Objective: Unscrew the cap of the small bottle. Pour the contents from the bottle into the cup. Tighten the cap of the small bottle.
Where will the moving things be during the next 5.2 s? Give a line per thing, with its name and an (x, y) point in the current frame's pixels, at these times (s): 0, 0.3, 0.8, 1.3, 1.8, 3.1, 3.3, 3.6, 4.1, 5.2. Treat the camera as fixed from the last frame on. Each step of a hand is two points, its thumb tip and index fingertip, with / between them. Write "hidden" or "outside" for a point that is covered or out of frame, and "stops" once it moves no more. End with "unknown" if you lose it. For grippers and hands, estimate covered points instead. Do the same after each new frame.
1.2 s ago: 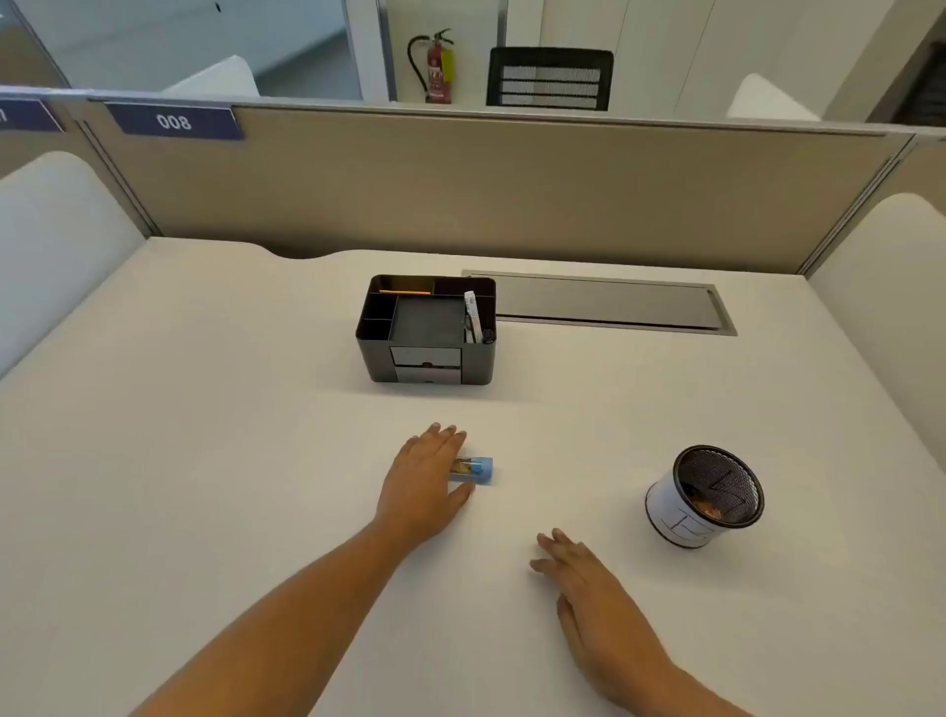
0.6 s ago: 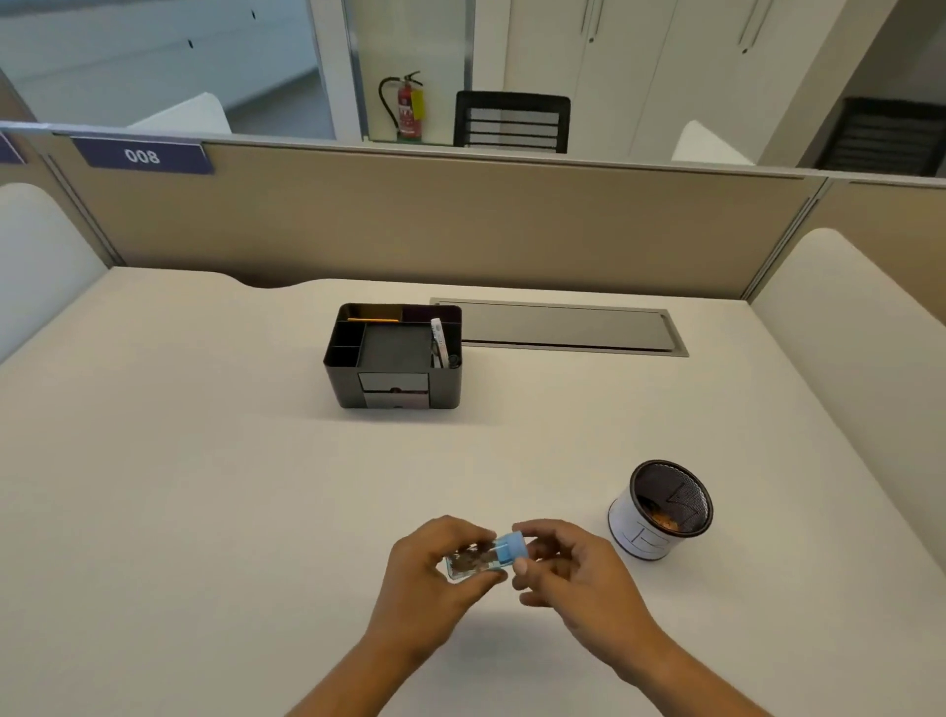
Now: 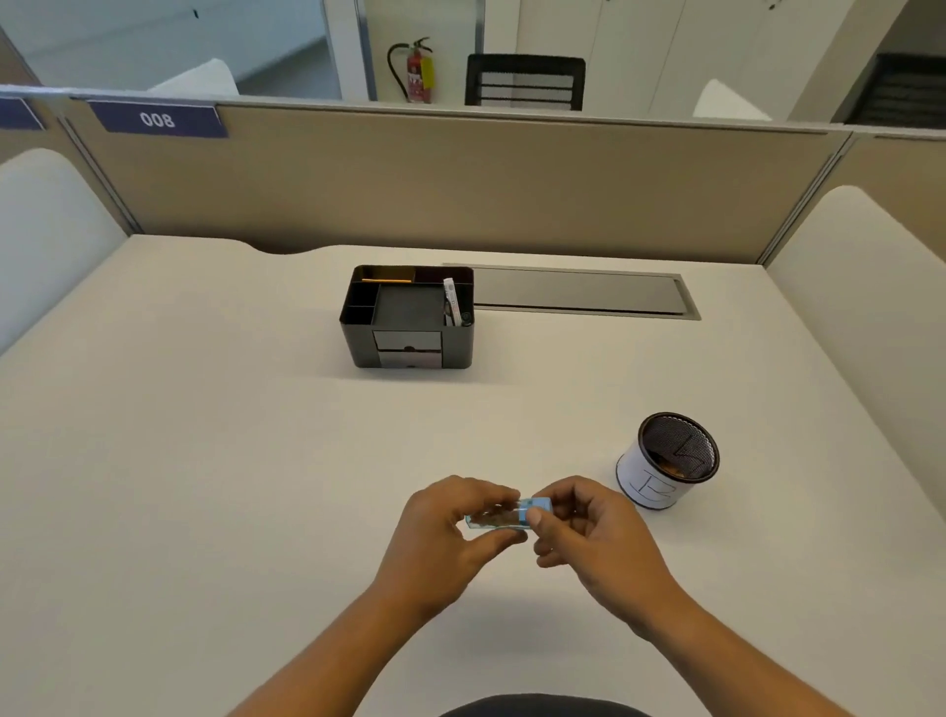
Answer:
small clear bottle: (500, 516) (509, 514) (526, 511) (544, 508) (556, 465) (562, 476) (526, 501) (505, 506) (511, 503) (477, 426)
light blue bottle cap: (538, 510) (554, 496) (563, 502) (565, 476) (626, 524) (610, 505) (582, 495) (548, 501) (555, 500) (511, 423)
left hand: (520, 531)/(520, 492) (566, 537)/(554, 514) (565, 519)/(578, 537) (575, 513)/(574, 516) (571, 472)/(573, 455) (569, 487)/(576, 463) (531, 516)/(533, 488) (514, 520)/(511, 489) (524, 517)/(517, 484) (484, 428)/(487, 395)
right hand: (530, 511)/(531, 508) (524, 486)/(556, 503) (532, 484)/(583, 510) (540, 472)/(574, 477) (604, 513)/(619, 537) (608, 514)/(607, 488) (582, 516)/(579, 479) (543, 517)/(540, 483) (554, 506)/(539, 487) (530, 470)/(528, 442)

